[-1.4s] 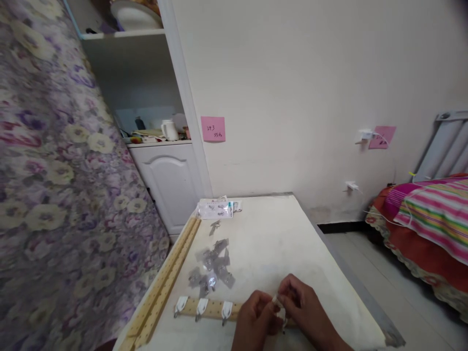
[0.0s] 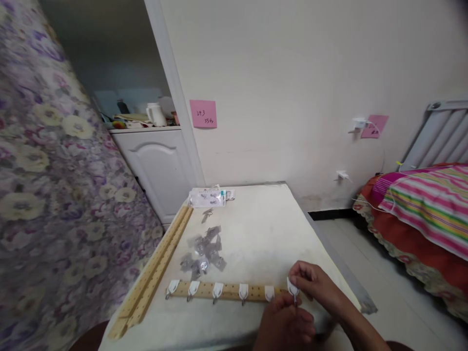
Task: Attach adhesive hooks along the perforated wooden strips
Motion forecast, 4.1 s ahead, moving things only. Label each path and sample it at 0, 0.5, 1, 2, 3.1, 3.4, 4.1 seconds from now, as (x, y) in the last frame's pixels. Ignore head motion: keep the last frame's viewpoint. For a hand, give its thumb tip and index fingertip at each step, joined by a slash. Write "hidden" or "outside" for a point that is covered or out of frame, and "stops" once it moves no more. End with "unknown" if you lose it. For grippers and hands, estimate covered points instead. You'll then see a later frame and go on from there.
white adhesive hook: (292, 287) (294, 296) stops
left hand: (302, 307)/(297, 303) (309, 309)/(305, 315) (307, 305)/(305, 311) (304, 306)/(303, 309) (296, 298)/(303, 307) (298, 299)/(303, 307) (298, 303)/(303, 309)
right hand: (289, 277)/(294, 283) (292, 288)/(294, 290) stops

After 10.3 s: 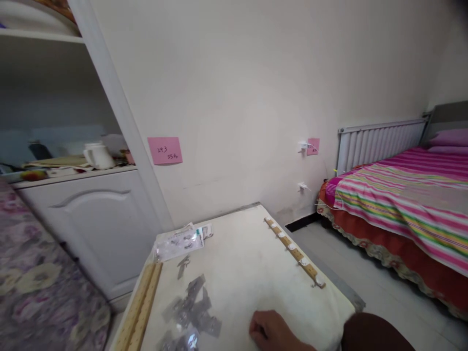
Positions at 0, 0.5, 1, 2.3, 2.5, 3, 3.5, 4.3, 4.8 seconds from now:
right hand: (258, 338)/(252, 344) (327, 272)/(327, 274) (325, 269)/(325, 274) (321, 270)/(323, 275) (321, 270)/(322, 275) (318, 270)/(322, 275) (318, 271)/(321, 274) (321, 262)/(322, 272) (331, 255)/(329, 256)

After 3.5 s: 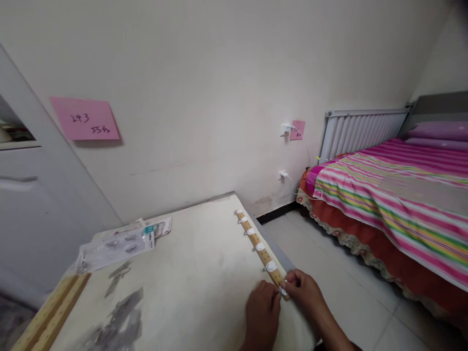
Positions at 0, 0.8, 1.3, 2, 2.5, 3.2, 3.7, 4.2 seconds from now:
bare perforated wooden strip: (59, 315) (59, 315) (59, 315) (59, 315) outside outside outside outside
left hand: (276, 295)/(280, 299) (275, 300)/(280, 298) (271, 306)/(273, 287) unknown
right hand: (284, 284)/(287, 286) (288, 274)/(288, 285) (300, 270)/(298, 269) outside unknown

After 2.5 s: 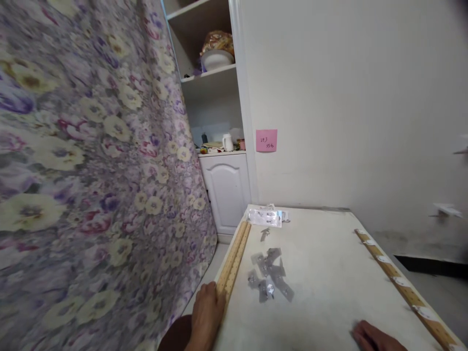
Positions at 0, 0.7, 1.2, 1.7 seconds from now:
bare perforated wooden strip: (233, 267) (242, 260) (307, 318) (305, 323)
left hand: (219, 290)/(217, 287) (225, 296)/(225, 291) (267, 332)/(269, 318) (261, 325)/(264, 307)

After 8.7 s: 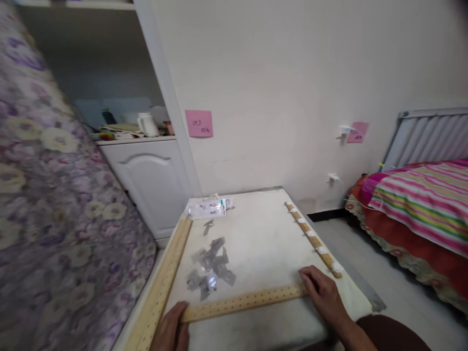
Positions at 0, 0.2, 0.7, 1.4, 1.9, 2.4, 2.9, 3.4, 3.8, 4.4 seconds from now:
bare perforated wooden strip: (245, 301) (237, 306) (249, 310) (244, 315) stops
clear adhesive hook: (229, 278) (229, 278) (229, 283) (214, 310) (200, 344) (206, 343) (206, 342) (201, 349) (205, 333) (201, 333)
left hand: (185, 325)/(185, 307) (184, 327)/(184, 309) (179, 337)/(182, 314) (168, 346)/(173, 327) outside (186, 348)/outside (188, 347)/outside (183, 340)/outside (192, 344)/(199, 348) (190, 342)/outside
right hand: (304, 278)/(300, 277) (289, 285)/(286, 286) (235, 286)/(234, 281) (224, 315)/(219, 321) (211, 342)/(204, 350) (223, 336)/(215, 337) (211, 334)/(214, 340) outside (205, 333)/(213, 341) (197, 342)/outside

